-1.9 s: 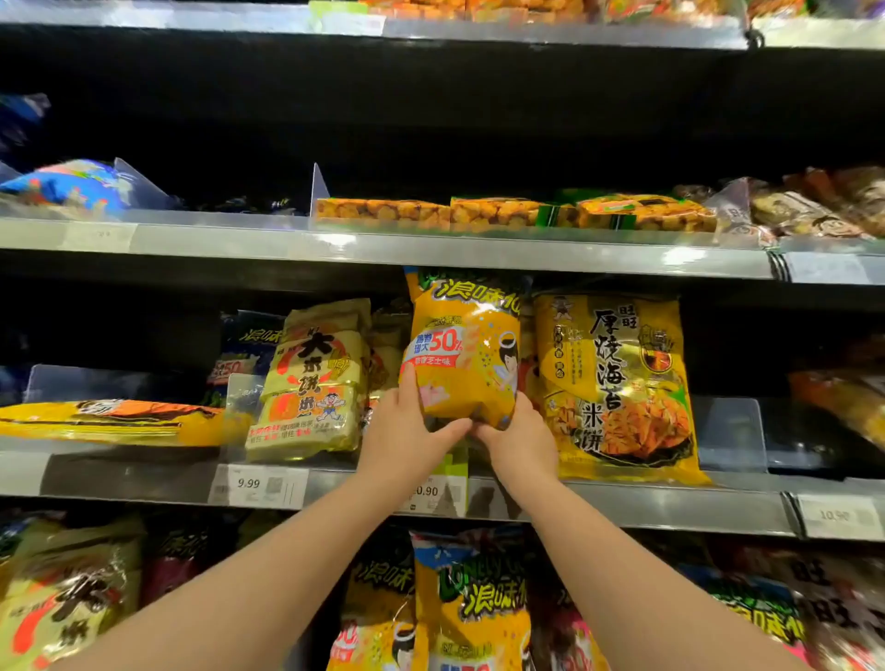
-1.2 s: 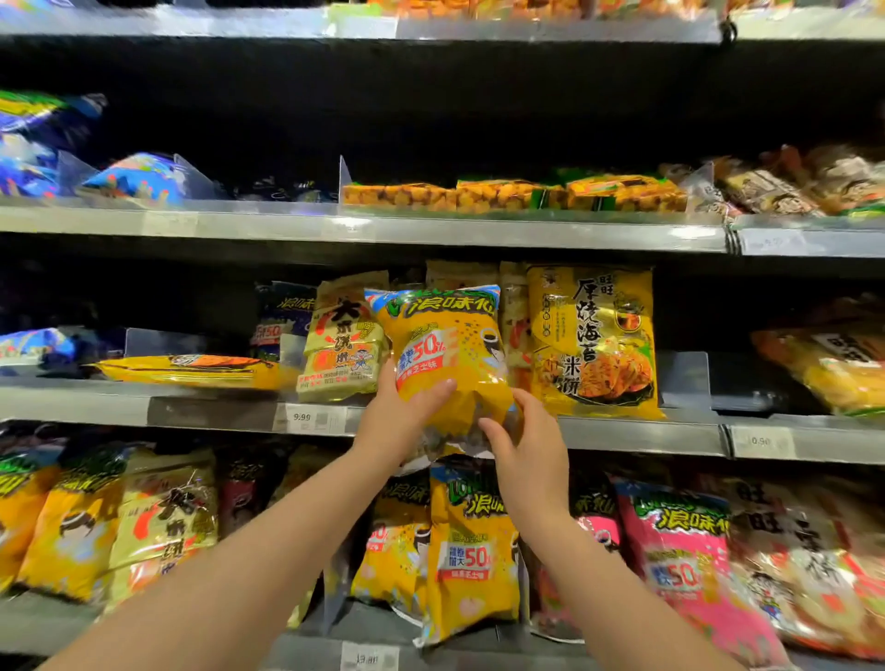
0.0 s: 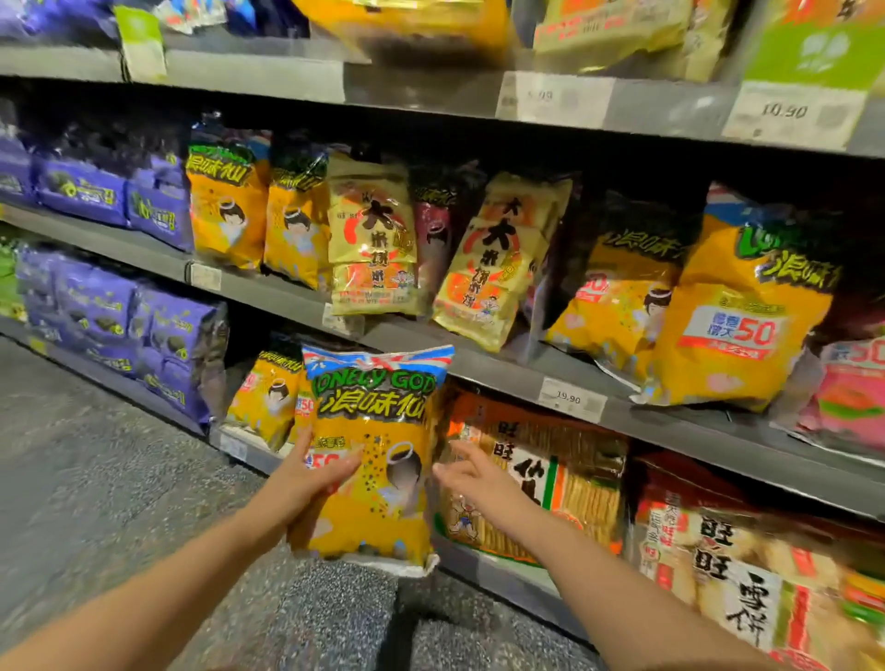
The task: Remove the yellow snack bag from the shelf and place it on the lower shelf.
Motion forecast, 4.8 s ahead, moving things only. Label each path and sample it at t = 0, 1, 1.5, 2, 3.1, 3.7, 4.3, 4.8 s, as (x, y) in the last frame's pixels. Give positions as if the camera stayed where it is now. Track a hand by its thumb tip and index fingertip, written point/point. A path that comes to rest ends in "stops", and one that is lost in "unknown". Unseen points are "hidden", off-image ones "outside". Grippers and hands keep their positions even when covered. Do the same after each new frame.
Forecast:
yellow Lonely God snack bag: (371, 457) (328, 424) (302, 459) (346, 451) (398, 423) stops
pale gold rice cracker pack: hidden (408, 415) (388, 482) (438, 481) (472, 473) (477, 498) (694, 306) outside
left hand: (364, 471)/(328, 419) (332, 431)/(317, 419) (299, 466)/(293, 448) (346, 452)/(315, 430) (413, 471)/(381, 424) (453, 515)/(440, 492) (678, 354)/(596, 263) outside
right hand: (432, 464)/(447, 440) (391, 419)/(423, 420) (370, 454)/(405, 455) (446, 467)/(452, 463) (478, 465)/(489, 459) (482, 483)/(497, 475) (784, 260)/(777, 255) outside

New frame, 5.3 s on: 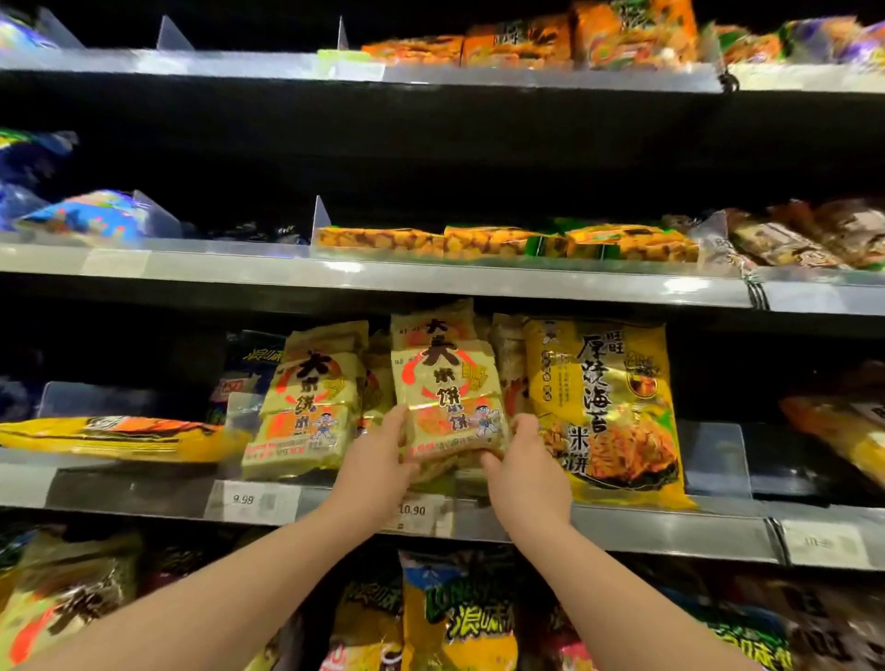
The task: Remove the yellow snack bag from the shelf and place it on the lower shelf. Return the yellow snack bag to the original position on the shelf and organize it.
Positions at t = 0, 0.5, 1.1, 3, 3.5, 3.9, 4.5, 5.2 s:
pale gold rice cracker pack: (448, 401) (450, 395) (443, 413) (439, 421) (439, 421) (439, 421) hidden hidden
yellow Lonely God snack bag: (460, 616) (460, 616) (460, 616) (457, 648) (420, 670) outside outside outside
left hand: (416, 456)/(413, 396) (403, 433)/(413, 391) (418, 441)/(420, 420) outside/(387, 668) unknown
right hand: (486, 447)/(511, 424) (478, 444)/(492, 431) (486, 475)/(468, 455) outside/(497, 663) outside outside outside outside

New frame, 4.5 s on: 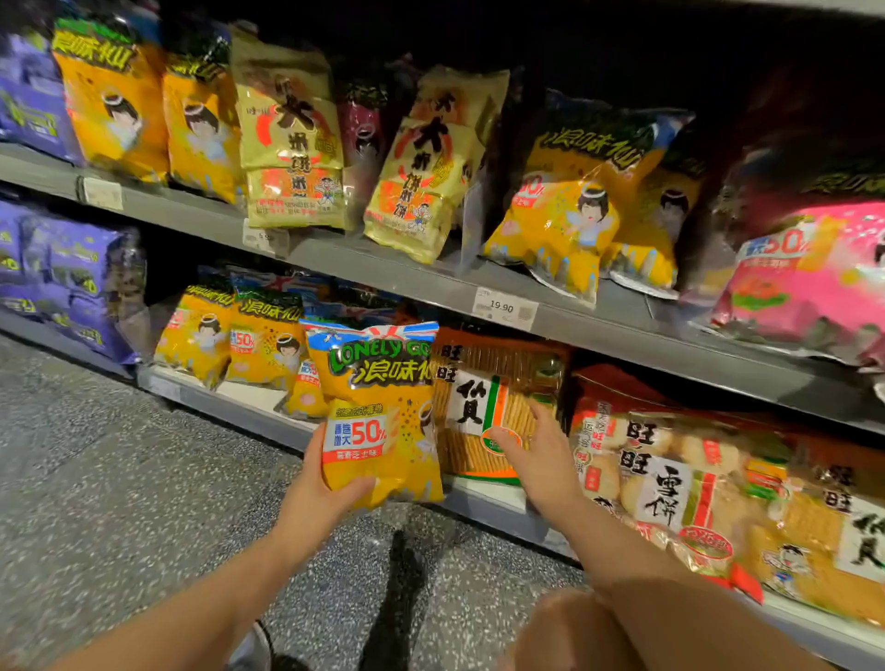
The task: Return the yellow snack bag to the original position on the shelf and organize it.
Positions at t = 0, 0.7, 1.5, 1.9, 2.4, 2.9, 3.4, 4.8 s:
yellow Lonely God snack bag: (378, 412) (400, 387) (399, 398) (423, 430) (456, 404) (436, 400) stops
orange senbei cracker bag: (491, 408) (498, 406) (505, 418) (550, 468) (588, 516) (578, 497) (593, 503) (770, 569)
left hand: (376, 484)/(338, 423) (405, 446)/(363, 404) (397, 458)/(358, 409) (422, 485)/(384, 435) (444, 432)/(423, 396) (404, 428)/(386, 393) (443, 459)/(464, 425) (653, 525)/(620, 492)
right hand: (486, 425)/(526, 395) (500, 443)/(558, 442) (497, 441)/(518, 438) (561, 496)/(593, 479) (633, 559)/(648, 542) (609, 520)/(636, 517) (631, 546)/(646, 534) (869, 666)/(862, 643)

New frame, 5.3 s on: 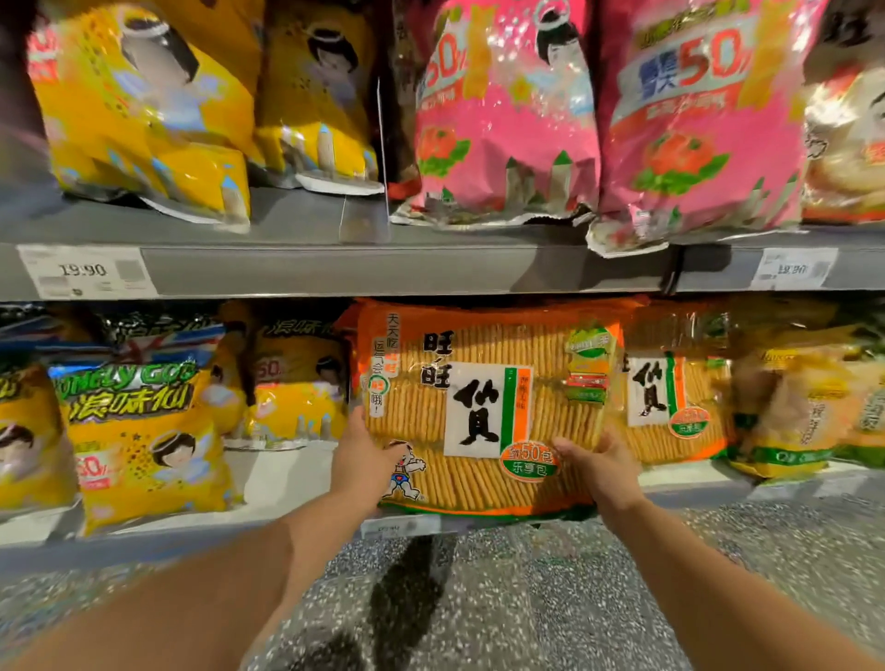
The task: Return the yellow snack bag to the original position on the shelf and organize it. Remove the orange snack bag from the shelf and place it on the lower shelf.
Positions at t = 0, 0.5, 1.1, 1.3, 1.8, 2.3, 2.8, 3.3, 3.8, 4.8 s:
orange senbei cracker bag: (487, 412) (472, 417) (477, 441) (477, 440) (484, 429) (457, 415) (413, 415) (391, 413) (400, 421) hidden
red snow cracker bag: (483, 417) (483, 417) (483, 417) (483, 417) (483, 417) (505, 403) (525, 391) (515, 393) (534, 383) hidden
left hand: (406, 444)/(371, 403) (407, 499)/(412, 413) (410, 493)/(405, 410) (413, 464)/(387, 380) (423, 436)/(385, 360) (379, 373)/(369, 363) (329, 370)/(321, 359) (302, 367)/(289, 353) (295, 369)/(276, 358) unknown
right hand: (554, 443)/(567, 433) (530, 447)/(599, 436) (537, 463)/(566, 459) (542, 462)/(564, 457) (555, 456)/(568, 455) (571, 410)/(551, 438) (530, 436)/(533, 433) (504, 430)/(515, 444) (517, 412)/(541, 421) unknown

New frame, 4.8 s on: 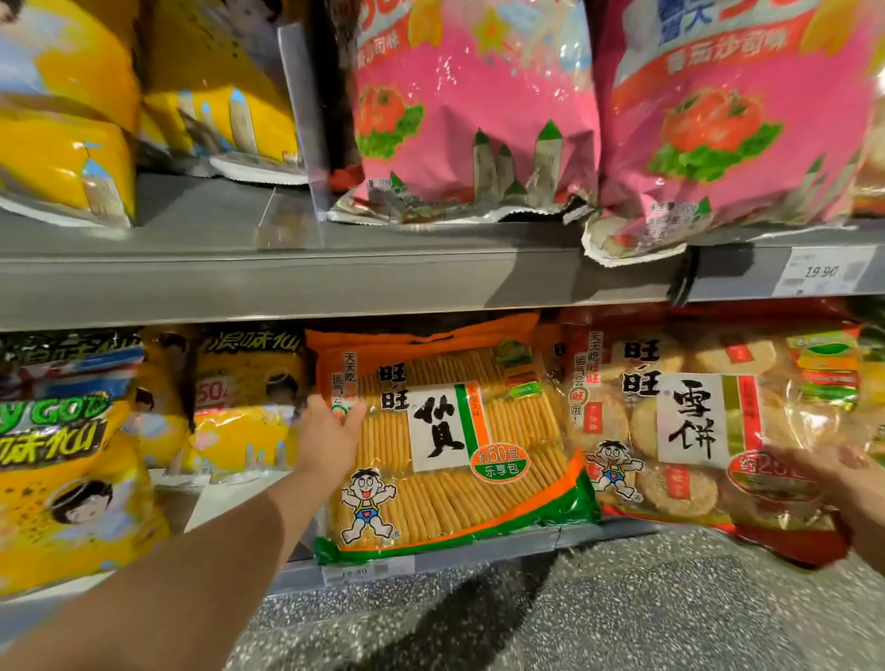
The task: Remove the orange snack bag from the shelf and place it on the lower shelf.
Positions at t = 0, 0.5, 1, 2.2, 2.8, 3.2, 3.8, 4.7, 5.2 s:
red snow cracker bag: hidden hidden (779, 453) outside outside outside (367, 630) (301, 561) (286, 548)
yellow Lonely God snack bag: (66, 104) (66, 104) (66, 104) (66, 104) (66, 104) (66, 104) (66, 104) (66, 104) outside

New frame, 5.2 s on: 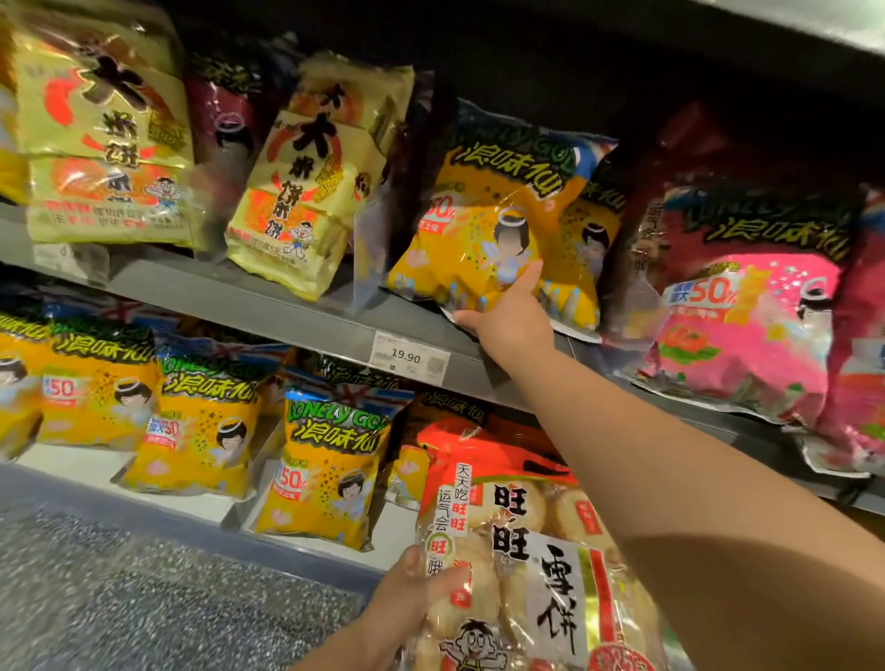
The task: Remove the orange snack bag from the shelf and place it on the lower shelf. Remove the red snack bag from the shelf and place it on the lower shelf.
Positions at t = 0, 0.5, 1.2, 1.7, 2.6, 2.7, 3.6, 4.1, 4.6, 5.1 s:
red snow cracker bag: (532, 574) (521, 596) outside (153, 549) (213, 452) (200, 457) (190, 460) (248, 350) (263, 289) (282, 302)
yellow Lonely God snack bag: (501, 221) (514, 225) (503, 452) (475, 491) (470, 465) (469, 471) (423, 509) stops
yellow Lonely God snack bag: (588, 256) (588, 256) (588, 256) (588, 256) (588, 256) (588, 256) (588, 256) (588, 256) (552, 233) (547, 244)
left hand: (467, 568)/(447, 550) (458, 576)/(432, 560) outside outside (10, 570)/(61, 464) outside/(59, 467) outside (111, 375)/(93, 336) (148, 310)/(151, 268) (181, 328)/(162, 290)
right hand: (455, 310)/(545, 258) (491, 295)/(556, 261) (562, 669)/(592, 547) (473, 613)/(505, 546) (418, 557)/(453, 499) (410, 554)/(419, 537) (465, 505)/(461, 479) (523, 332)/(583, 300) (525, 297)/(601, 296) (527, 307)/(568, 314)

